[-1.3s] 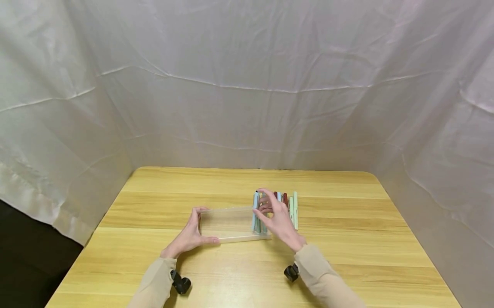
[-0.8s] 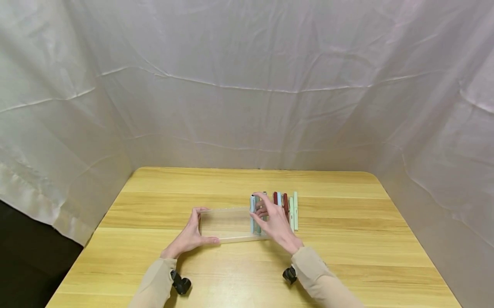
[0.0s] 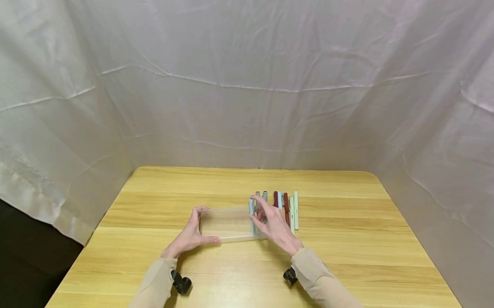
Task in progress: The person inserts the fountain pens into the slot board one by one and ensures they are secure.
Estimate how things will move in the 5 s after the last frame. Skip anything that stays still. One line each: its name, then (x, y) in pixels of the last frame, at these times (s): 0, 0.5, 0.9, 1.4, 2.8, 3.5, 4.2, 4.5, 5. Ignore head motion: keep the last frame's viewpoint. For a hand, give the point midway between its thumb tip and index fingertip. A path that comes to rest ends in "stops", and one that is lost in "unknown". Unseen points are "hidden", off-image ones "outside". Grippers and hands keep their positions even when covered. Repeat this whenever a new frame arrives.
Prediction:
pale green fountain pen: (296, 210) (296, 210) (296, 210) (296, 210) (296, 210) (296, 210) (300, 217) (300, 219) (302, 223)
right hand: (251, 208) (251, 204) (251, 202) (251, 202) (287, 200) (301, 204) (302, 212) stops

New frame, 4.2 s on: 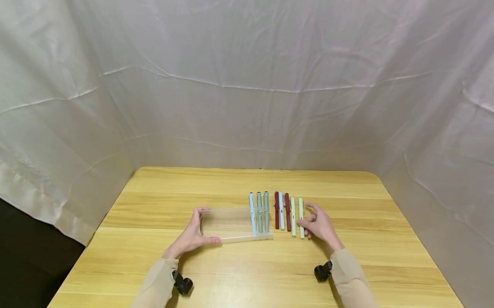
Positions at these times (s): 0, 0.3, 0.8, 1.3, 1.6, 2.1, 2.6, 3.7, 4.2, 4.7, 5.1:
pale green fountain pen: (301, 217) (301, 220) (304, 223) (304, 224) (305, 225) (305, 225) (306, 223) (302, 218) (296, 215) (290, 211) (282, 207)
right hand: (303, 212) (304, 210) (304, 211) (303, 214) (303, 217) (304, 217) (305, 218) (303, 209) (298, 207) (292, 202) (284, 198)

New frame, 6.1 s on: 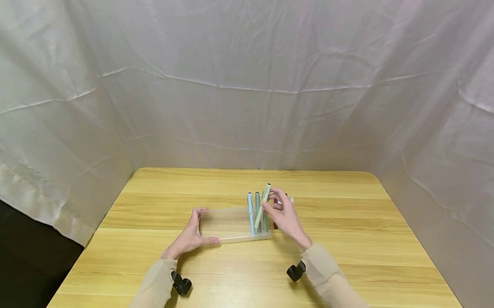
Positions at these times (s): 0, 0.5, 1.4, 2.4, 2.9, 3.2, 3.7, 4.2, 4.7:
pale green fountain pen: (262, 206) (256, 208) (247, 213) stops
right hand: (266, 197) (259, 197) (248, 202) (245, 208) (246, 205) stops

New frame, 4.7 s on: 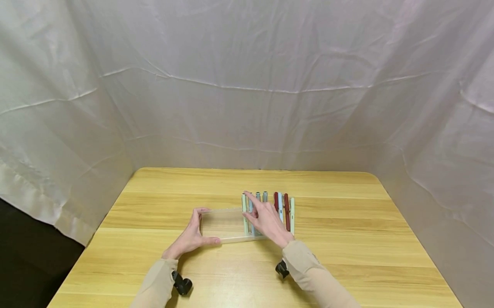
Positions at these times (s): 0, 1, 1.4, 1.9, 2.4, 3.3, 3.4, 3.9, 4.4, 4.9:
right hand: (245, 203) (254, 204) (265, 204) (280, 205) (291, 205) (300, 207) (300, 208) (297, 210) stops

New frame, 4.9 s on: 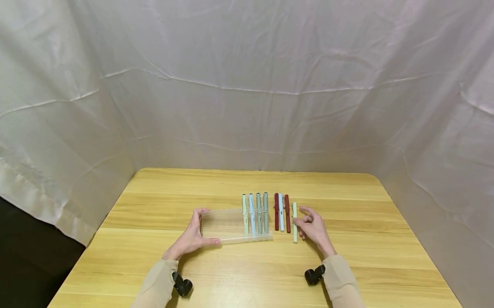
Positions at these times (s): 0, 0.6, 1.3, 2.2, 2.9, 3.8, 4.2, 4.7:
pale green fountain pen: (295, 222) (297, 226) (297, 228) (299, 231) (298, 230) (288, 224) (285, 220) (281, 219)
right hand: (297, 214) (298, 213) (297, 213) (296, 221) (297, 220) (292, 212) (289, 209) (283, 207)

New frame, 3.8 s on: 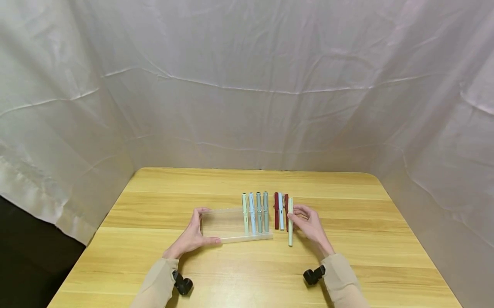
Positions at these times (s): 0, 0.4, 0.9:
pale green fountain pen: (290, 222) (287, 217) (280, 214)
right hand: (292, 211) (289, 208) (283, 206)

